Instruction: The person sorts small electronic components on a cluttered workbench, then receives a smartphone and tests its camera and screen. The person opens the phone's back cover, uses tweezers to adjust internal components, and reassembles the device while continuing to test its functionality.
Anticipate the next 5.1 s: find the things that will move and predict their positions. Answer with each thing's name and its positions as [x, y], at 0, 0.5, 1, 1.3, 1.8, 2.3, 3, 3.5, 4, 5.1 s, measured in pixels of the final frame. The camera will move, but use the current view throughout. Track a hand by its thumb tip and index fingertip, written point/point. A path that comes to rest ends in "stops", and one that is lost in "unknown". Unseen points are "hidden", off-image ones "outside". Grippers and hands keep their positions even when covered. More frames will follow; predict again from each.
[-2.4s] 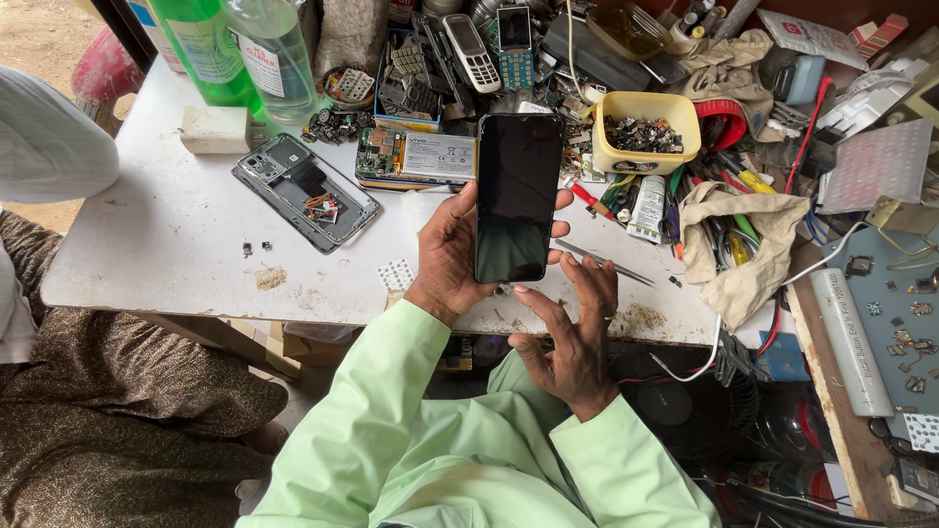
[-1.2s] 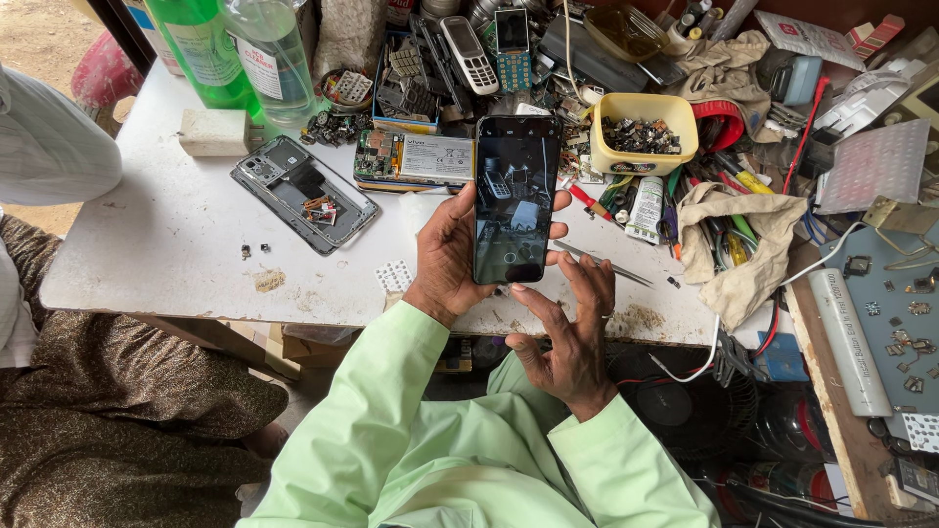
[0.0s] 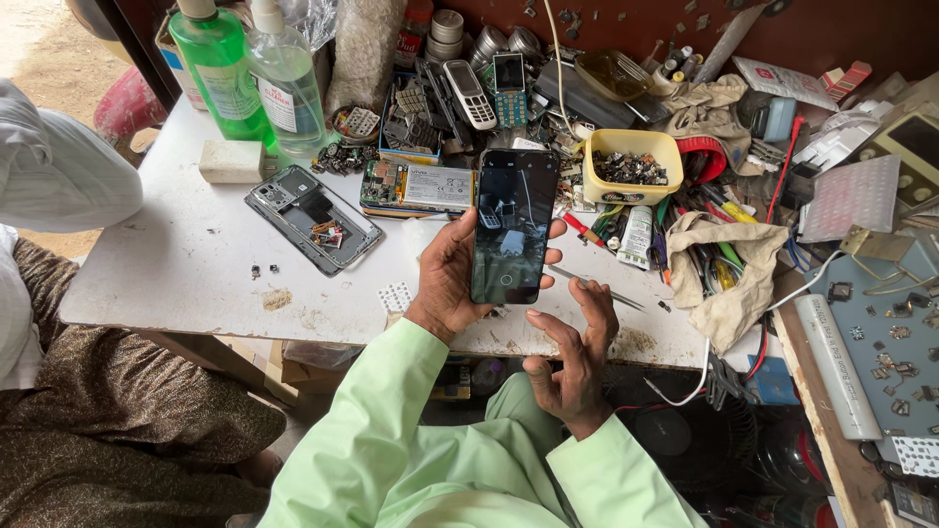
right hand: [529, 361]/[536, 309] [545, 343]/[559, 291] [525, 342]/[535, 283] [528, 340]/[537, 287] [544, 343]/[551, 298] unknown

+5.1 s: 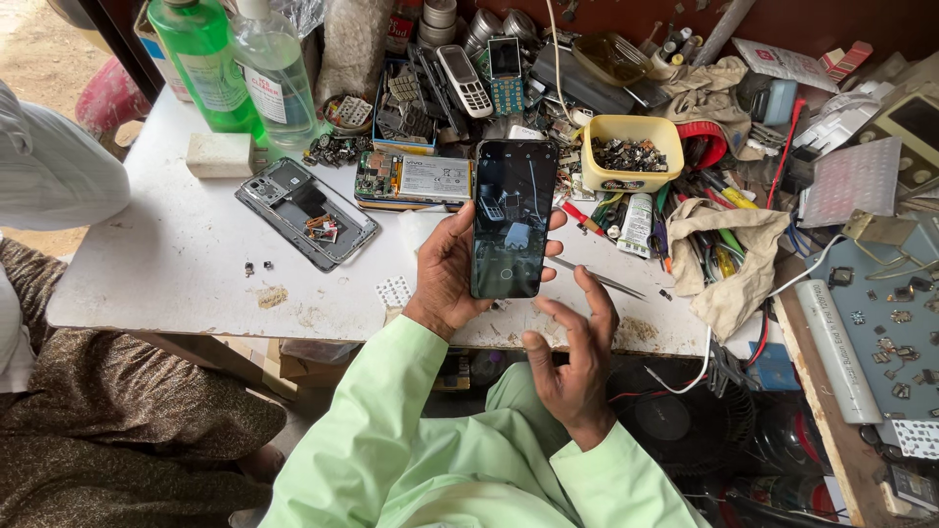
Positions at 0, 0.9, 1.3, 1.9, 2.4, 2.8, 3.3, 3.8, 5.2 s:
right hand: [527, 334]/[545, 299] [507, 329]/[529, 286] [518, 331]/[539, 298] [533, 327]/[556, 296] [522, 325]/[549, 287] [517, 326]/[541, 283] [518, 327]/[536, 289] [518, 335]/[538, 303] [516, 315]/[552, 262]

